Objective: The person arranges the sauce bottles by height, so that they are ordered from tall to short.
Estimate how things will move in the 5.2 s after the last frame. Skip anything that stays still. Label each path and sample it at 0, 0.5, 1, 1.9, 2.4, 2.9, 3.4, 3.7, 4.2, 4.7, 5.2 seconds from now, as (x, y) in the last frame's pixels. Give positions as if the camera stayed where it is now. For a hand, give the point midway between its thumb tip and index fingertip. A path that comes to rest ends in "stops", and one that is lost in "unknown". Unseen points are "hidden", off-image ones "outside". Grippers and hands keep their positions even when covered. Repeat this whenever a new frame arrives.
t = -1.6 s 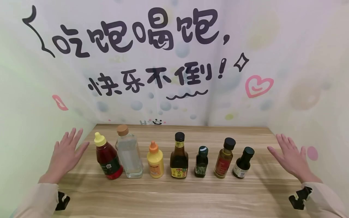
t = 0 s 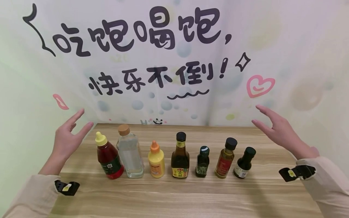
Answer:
left hand: (88, 116) (98, 114) (107, 115) (113, 120) (110, 125) (110, 130) (109, 135) (110, 139) stops
right hand: (253, 114) (229, 109) (202, 107) (154, 110) (132, 121) (120, 126) (120, 128) (118, 131) stops

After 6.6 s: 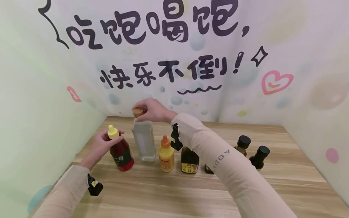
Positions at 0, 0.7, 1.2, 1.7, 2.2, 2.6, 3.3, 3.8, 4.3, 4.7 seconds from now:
clear bottle with brown cap: (144, 137) (142, 126) stops
right hand: (134, 116) (133, 105) (132, 106) (132, 106) (133, 105) (133, 103) (138, 92) (159, 88) (179, 94) (187, 101)

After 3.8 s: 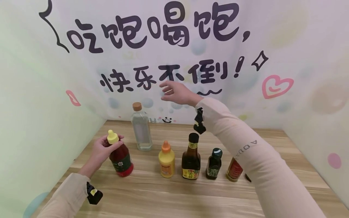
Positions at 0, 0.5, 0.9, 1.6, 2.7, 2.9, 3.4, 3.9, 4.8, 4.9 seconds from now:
right hand: (160, 92) (180, 98) (188, 105) (193, 129) (190, 139) stops

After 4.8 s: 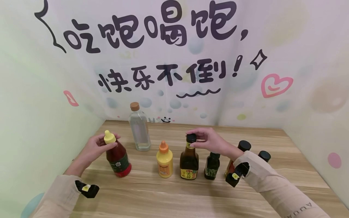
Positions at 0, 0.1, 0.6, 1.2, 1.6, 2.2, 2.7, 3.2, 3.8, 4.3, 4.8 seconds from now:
red sauce bottle with yellow cap: (117, 157) (117, 157) (118, 158) (127, 152) (136, 145) (152, 137) (162, 135) stops
left hand: (117, 139) (117, 139) (117, 139) (126, 132) (138, 126) (157, 120) (166, 119) (165, 119) (162, 117) stops

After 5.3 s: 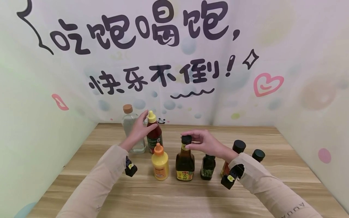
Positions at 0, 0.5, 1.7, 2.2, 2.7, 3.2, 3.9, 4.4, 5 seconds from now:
dark sauce bottle with yellow label: (185, 162) (185, 162) (185, 162) (185, 162) (185, 162) (185, 162) (185, 161) (182, 148) (176, 141)
left hand: (152, 116) (148, 119) (163, 145) (164, 149) stops
right hand: (183, 141) (183, 141) (182, 140) (182, 140) (182, 141) (182, 141) (182, 140) (179, 127) (172, 119)

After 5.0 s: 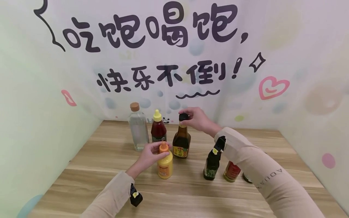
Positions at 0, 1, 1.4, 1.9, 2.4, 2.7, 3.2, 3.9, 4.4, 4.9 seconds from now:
right hand: (179, 119) (172, 118) (172, 117) (173, 117) (173, 117) (175, 116) (186, 116) (210, 121) (231, 134) (238, 143)

